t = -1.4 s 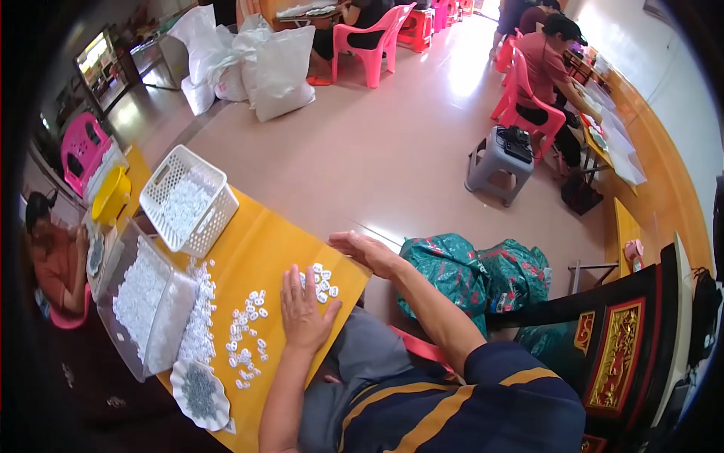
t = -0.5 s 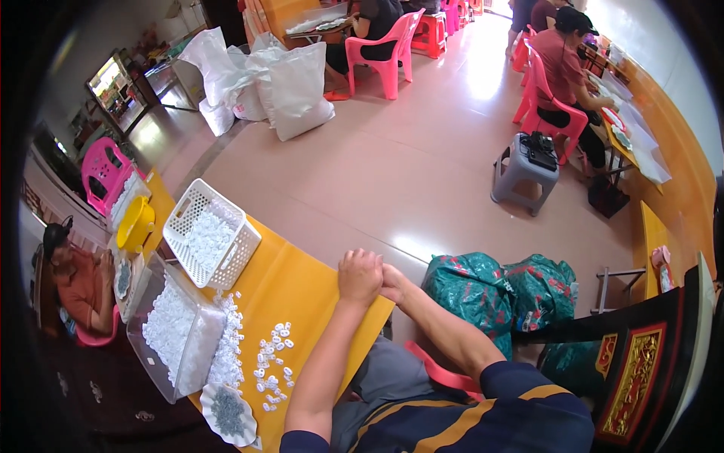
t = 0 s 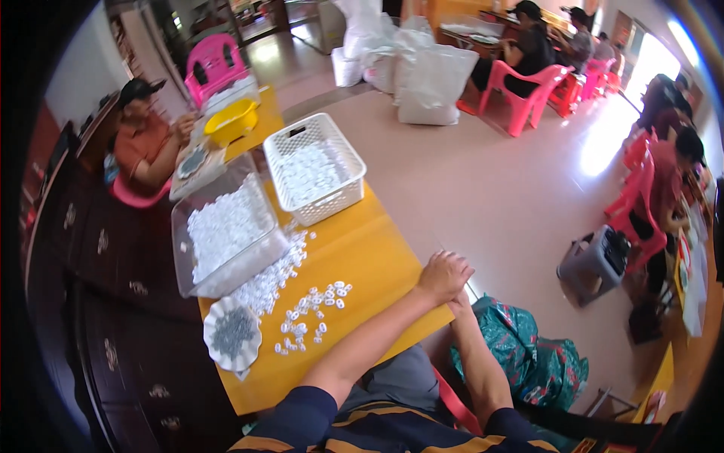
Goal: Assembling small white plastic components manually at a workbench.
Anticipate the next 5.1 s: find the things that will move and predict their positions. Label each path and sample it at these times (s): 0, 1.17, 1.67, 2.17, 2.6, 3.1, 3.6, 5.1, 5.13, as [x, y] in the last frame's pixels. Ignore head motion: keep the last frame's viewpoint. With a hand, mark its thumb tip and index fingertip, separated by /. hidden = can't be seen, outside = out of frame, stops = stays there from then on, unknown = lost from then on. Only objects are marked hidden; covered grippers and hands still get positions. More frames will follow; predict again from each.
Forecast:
left hand: [468, 272]/[461, 271] outside unknown
right hand: [447, 271]/[435, 265] [275, 172]/[265, 158] [291, 348]/[278, 282] [97, 267]/[98, 43] unknown

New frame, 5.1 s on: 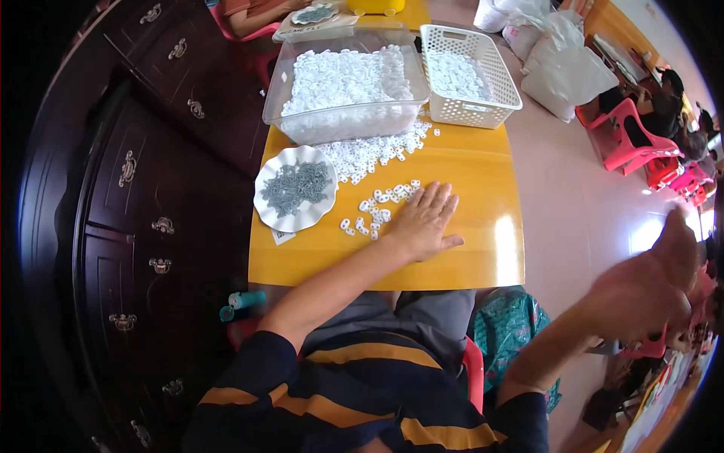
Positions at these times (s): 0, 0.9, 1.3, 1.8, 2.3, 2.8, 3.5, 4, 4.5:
small batch of loose white plastic parts: [380, 207] [394, 214] [380, 217] [371, 217] [380, 211] [387, 220] [386, 221] [387, 215] [395, 217]
left hand: [457, 240]/[452, 196] [381, 244]/[380, 215] [364, 244]/[365, 215] [298, 210]/[294, 193] [302, 206]/[297, 189] [301, 200]/[298, 195] [298, 200]/[297, 193] [296, 196]/[293, 194] [307, 197]/[301, 195]
right hand: [659, 271]/[665, 216] [422, 226]/[428, 207] [405, 206]/[399, 185] [394, 208]/[391, 197] [390, 224]/[386, 212] [370, 255]/[366, 236] [438, 246]/[446, 234] [436, 219]/[441, 211] [449, 233]/[449, 228]

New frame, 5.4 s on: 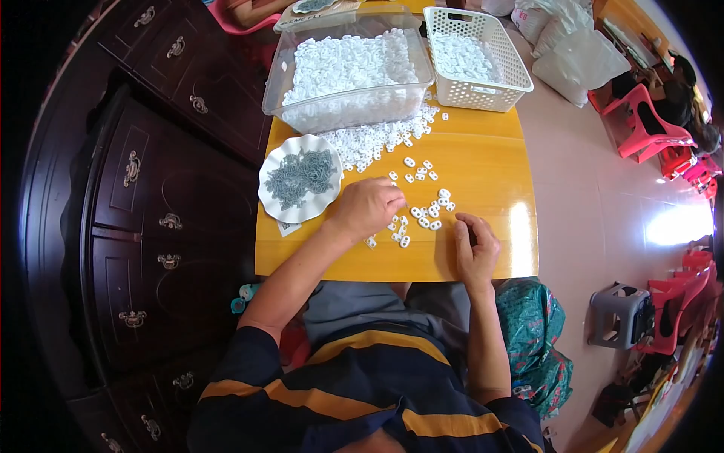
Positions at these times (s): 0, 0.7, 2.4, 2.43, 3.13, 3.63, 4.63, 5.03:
left hand: [401, 203]/[398, 203] [395, 197]/[393, 198] [375, 254]/[374, 255] [374, 254]/[374, 254] [372, 258]/[371, 259] [380, 255]/[379, 254] [398, 266]/[396, 265] [411, 260]/[410, 260]
right hand: [461, 223]/[462, 218] [461, 227]/[460, 221] [398, 242]/[401, 238] [398, 242]/[401, 239] [386, 228]/[396, 229] [392, 246]/[400, 242] [406, 264]/[401, 272] [432, 262]/[421, 265]

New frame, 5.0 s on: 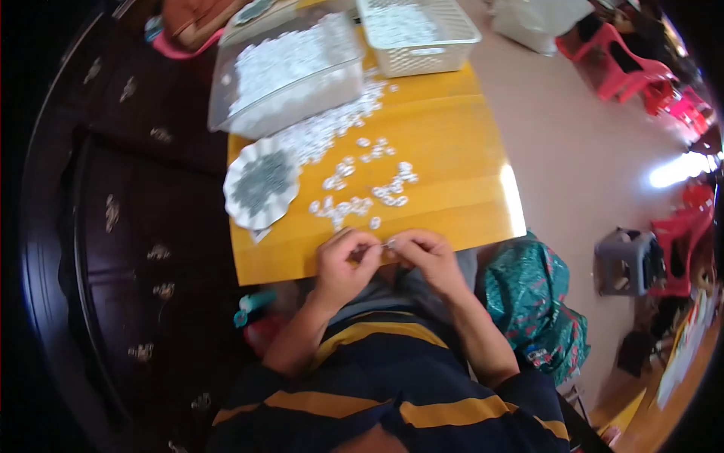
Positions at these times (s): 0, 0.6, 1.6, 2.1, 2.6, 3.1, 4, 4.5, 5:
small metal spring: hidden [379, 250] [381, 249] [400, 230] [399, 231] [397, 231] [391, 238] [391, 237] hidden
white two-hole plastic insert: [390, 243] [384, 246] [386, 247] [407, 228] [406, 229] [403, 231] [397, 237] stops
white oval plastic shell: [374, 223] [374, 223] [374, 223] [374, 223] [368, 224] [377, 234] [383, 236] stops
left hand: [375, 245]/[373, 245] [374, 250]/[370, 249] [377, 248]/[374, 248] [363, 235]/[360, 221] [370, 227]/[364, 222] [379, 242]/[381, 227] [381, 245]/[386, 228] [382, 245]/[385, 227] [387, 247]/[393, 229]
right hand: [398, 242]/[388, 248] [390, 247]/[385, 241] [390, 247]/[386, 243] [409, 231]/[406, 226] [409, 230]/[409, 227] [406, 232]/[405, 229] [400, 238]/[397, 235] stops

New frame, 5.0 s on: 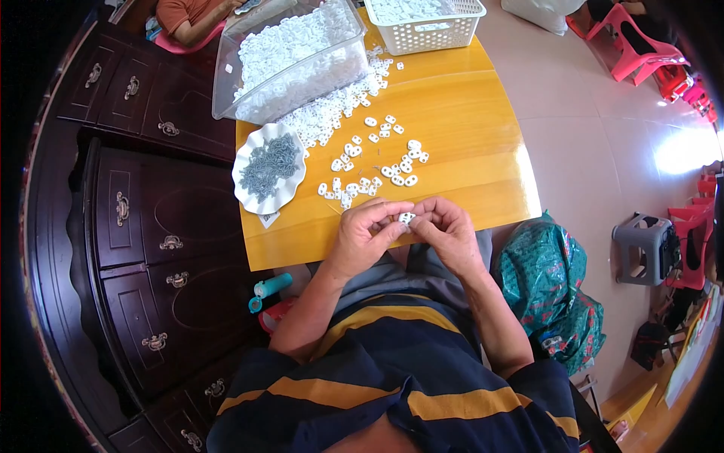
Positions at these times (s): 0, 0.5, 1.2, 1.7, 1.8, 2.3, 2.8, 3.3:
white two-hole plastic insert: [411, 217] [414, 212] [413, 219] [416, 218] [419, 214] [480, 187] stops
white oval plastic shell: [404, 217] [410, 213] [411, 219] [413, 218] [418, 215] [479, 187] stops
left hand: [404, 226]/[410, 207] [422, 229]/[420, 188] [417, 223]/[417, 201] [420, 221]/[420, 202] [419, 221]/[419, 199] [360, 172]/[354, 173] [363, 171]/[355, 169] [347, 205]/[345, 202]
right hand: [415, 218]/[411, 217] [420, 209]/[412, 212] [422, 207]/[411, 220] [425, 207]/[414, 223] [428, 207]/[421, 217] [488, 182]/[494, 186] [432, 194]/[433, 189] [383, 189]/[381, 179]

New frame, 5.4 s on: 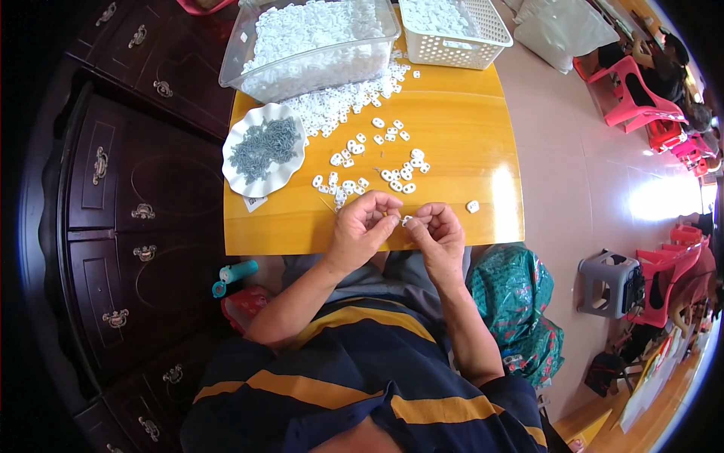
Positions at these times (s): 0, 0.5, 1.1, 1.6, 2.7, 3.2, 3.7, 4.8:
small metal spring: [399, 219] [402, 219] hidden hidden hidden hidden [423, 209] hidden
white two-hole plastic insert: [407, 220] [406, 220] [440, 205] [444, 207] [449, 204] [441, 207] [430, 212] [421, 214]
white oval plastic shell: [409, 188] [409, 188] [409, 188] [416, 196] hidden hidden [409, 200] [416, 212]
left hand: [396, 218]/[398, 207] [398, 219]/[400, 210] [401, 202]/[404, 189] [415, 200]/[412, 193] [447, 244]/[445, 237] [440, 249]/[445, 238] [408, 210]/[411, 194] [411, 217]/[419, 202]
right hand: [410, 222]/[417, 214] [410, 221]/[419, 216] [442, 207]/[450, 203] [449, 207]/[455, 204] [455, 206]/[460, 200] [446, 210]/[450, 203] [434, 214]/[440, 207] [423, 215]/[430, 210]

